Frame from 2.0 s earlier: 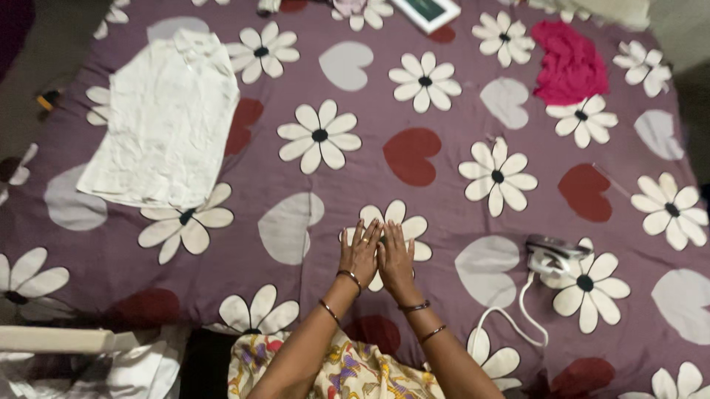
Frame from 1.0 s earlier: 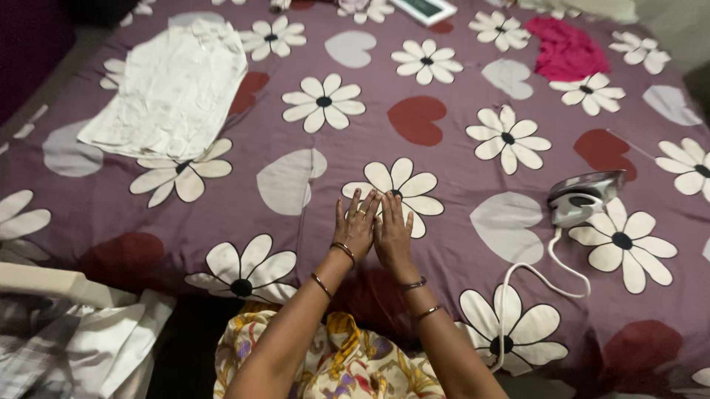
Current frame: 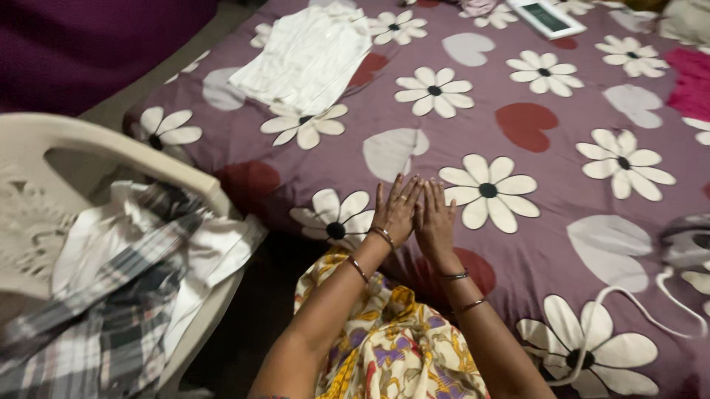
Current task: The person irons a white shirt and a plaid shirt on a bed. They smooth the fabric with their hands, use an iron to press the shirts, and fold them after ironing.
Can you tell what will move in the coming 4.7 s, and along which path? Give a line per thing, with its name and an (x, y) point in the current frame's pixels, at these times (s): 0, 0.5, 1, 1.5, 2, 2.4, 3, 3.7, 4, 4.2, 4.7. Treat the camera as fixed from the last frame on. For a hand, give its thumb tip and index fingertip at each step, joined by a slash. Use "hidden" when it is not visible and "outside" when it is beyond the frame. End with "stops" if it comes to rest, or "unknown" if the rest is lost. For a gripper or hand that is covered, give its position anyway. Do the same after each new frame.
grey plaid shirt: (105, 299) (105, 299) (105, 299) (105, 299) (77, 366) (112, 359) (130, 258) (353, 131) (477, 91) (526, 98) (464, 192)
left hand: (415, 208)/(420, 180) (350, 208)/(349, 179) (270, 240)/(256, 209) (198, 271)/(183, 241) (116, 297)/(79, 280) (118, 326)/(117, 323) outside outside outside outside (402, 145)/(400, 128)
right hand: (416, 206)/(426, 184) (354, 208)/(356, 181) (271, 233)/(266, 208) (205, 274)/(189, 245) (168, 303)/(143, 285) (200, 291)/(180, 272) (216, 295)/(193, 253) (462, 118)/(451, 115) (685, 62)/(669, 59) outside (606, 161)/(603, 161)

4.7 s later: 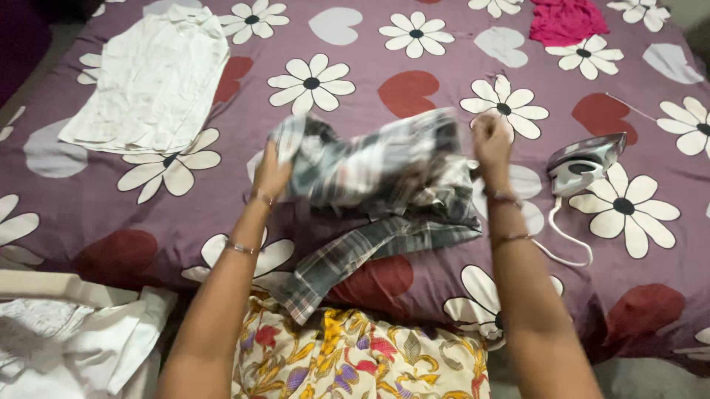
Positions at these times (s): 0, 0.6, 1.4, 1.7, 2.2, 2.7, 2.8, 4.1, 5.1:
grey plaid shirt: (375, 183) (367, 197) (406, 223) (411, 223) (418, 215) (376, 156) (361, 151) (341, 191) (326, 188)
left hand: (285, 161)/(278, 143) (303, 228)/(301, 229) (424, 340)/(439, 331) (391, 195)/(392, 190) (388, 174)/(391, 170) (334, 94)/(329, 78) (324, 97)/(331, 78) (279, 158)/(284, 150) (382, 215)/(374, 207)
right hand: (479, 123)/(478, 123) (433, 213)/(441, 199) (410, 275)/(392, 263) (418, 282)/(397, 270) (438, 270)/(430, 254) (530, 163)/(540, 139) (545, 150)/(553, 131) (521, 166)/(539, 150) (395, 196)/(394, 186)

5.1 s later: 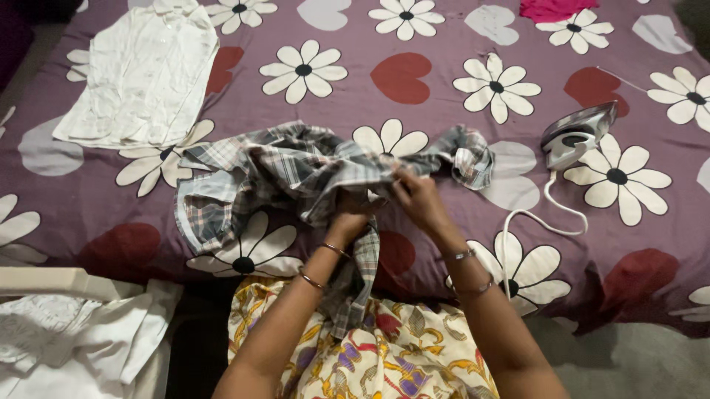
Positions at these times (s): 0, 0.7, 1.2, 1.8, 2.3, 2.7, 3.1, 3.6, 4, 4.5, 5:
grey plaid shirt: (322, 177) (377, 113) (369, 63) (356, 141) (353, 142) (344, 137) (328, 138) (331, 138) (330, 139) (332, 131) (337, 132)
left hand: (380, 204)/(372, 196) (337, 50)/(354, 47) outside (241, 162)/(251, 153) (340, 207)/(339, 207) (312, 178)/(313, 173) (232, 181)/(218, 167) (304, 204)/(306, 201) (254, 191)/(262, 191) (243, 167)/(239, 169) (264, 182)/(255, 177)
right hand: (393, 184)/(391, 173) (362, 197)/(375, 166) (445, 58)/(467, 33) (431, 151)/(436, 130) (396, 204)/(390, 184) (374, 238)/(364, 222) (415, 216)/(406, 213) (428, 165)/(428, 154) (432, 144)/(435, 142) (414, 158)/(418, 147) (451, 143)/(458, 132)

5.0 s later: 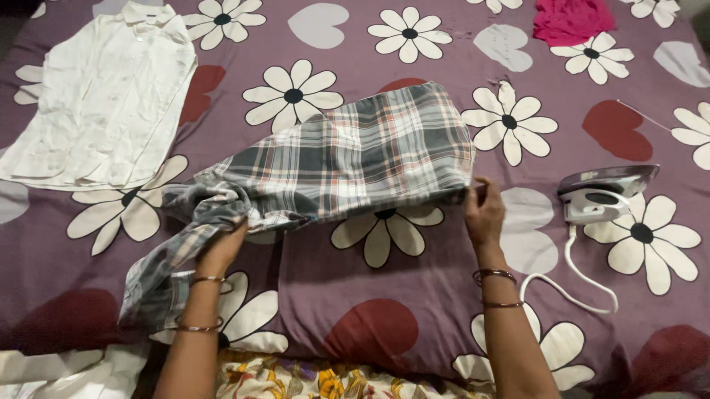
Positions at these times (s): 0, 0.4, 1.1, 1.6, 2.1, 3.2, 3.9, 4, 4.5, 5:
grey plaid shirt: (333, 166) (329, 169) (338, 302) outside (336, 136) (360, 174) (376, 179) stops
left hand: (247, 218)/(237, 208) (271, 200)/(262, 204) (266, 309)/(261, 308) (239, 40)/(229, 51) (222, 181)/(228, 173) (241, 235)/(238, 223) (247, 231)/(246, 237) (253, 215)/(248, 219) (247, 235)/(244, 236) (245, 234)/(246, 235)
right hand: (466, 189)/(476, 177) (417, 185)/(431, 158) (411, 315)/(409, 311) outside (472, 207)/(467, 202) (473, 247)/(470, 232) (449, 256)/(446, 245) (449, 255)/(447, 245) (427, 259)/(422, 243) (270, 301)/(264, 298)

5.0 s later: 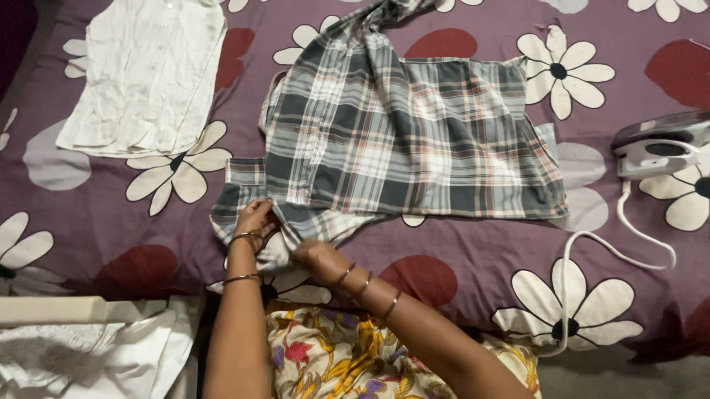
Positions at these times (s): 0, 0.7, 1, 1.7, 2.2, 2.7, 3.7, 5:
grey plaid shirt: (394, 139) (391, 145) (398, 143) (397, 168) (389, 170) (403, 171) (411, 165) (415, 160)
left hand: (269, 200)/(269, 201) (279, 178)/(270, 181) (263, 190)/(265, 193) (253, 216)/(248, 213) (325, 187)/(317, 168) (305, 169)/(292, 158) (351, 109)/(339, 105) (351, 116)/(341, 111)
right hand: (298, 262)/(291, 258) (545, 198)/(567, 185) (556, 197)/(567, 187) (562, 216)/(579, 199) (433, 195)/(439, 173) (589, 177)/(590, 170) (522, 78)/(528, 76) (604, 130)/(609, 132)

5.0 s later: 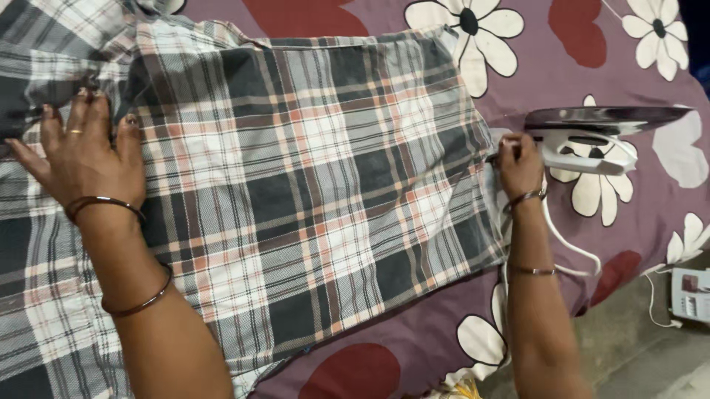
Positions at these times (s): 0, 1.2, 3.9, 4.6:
grey plaid shirt: (272, 194) (235, 207) (146, 229) (167, 217)
left hand: (125, 120)/(101, 105) (139, 124)/(120, 93) outside outside
right hand: (506, 140)/(509, 141) (361, 173)/(362, 136) outside (105, 68)/(96, 29)

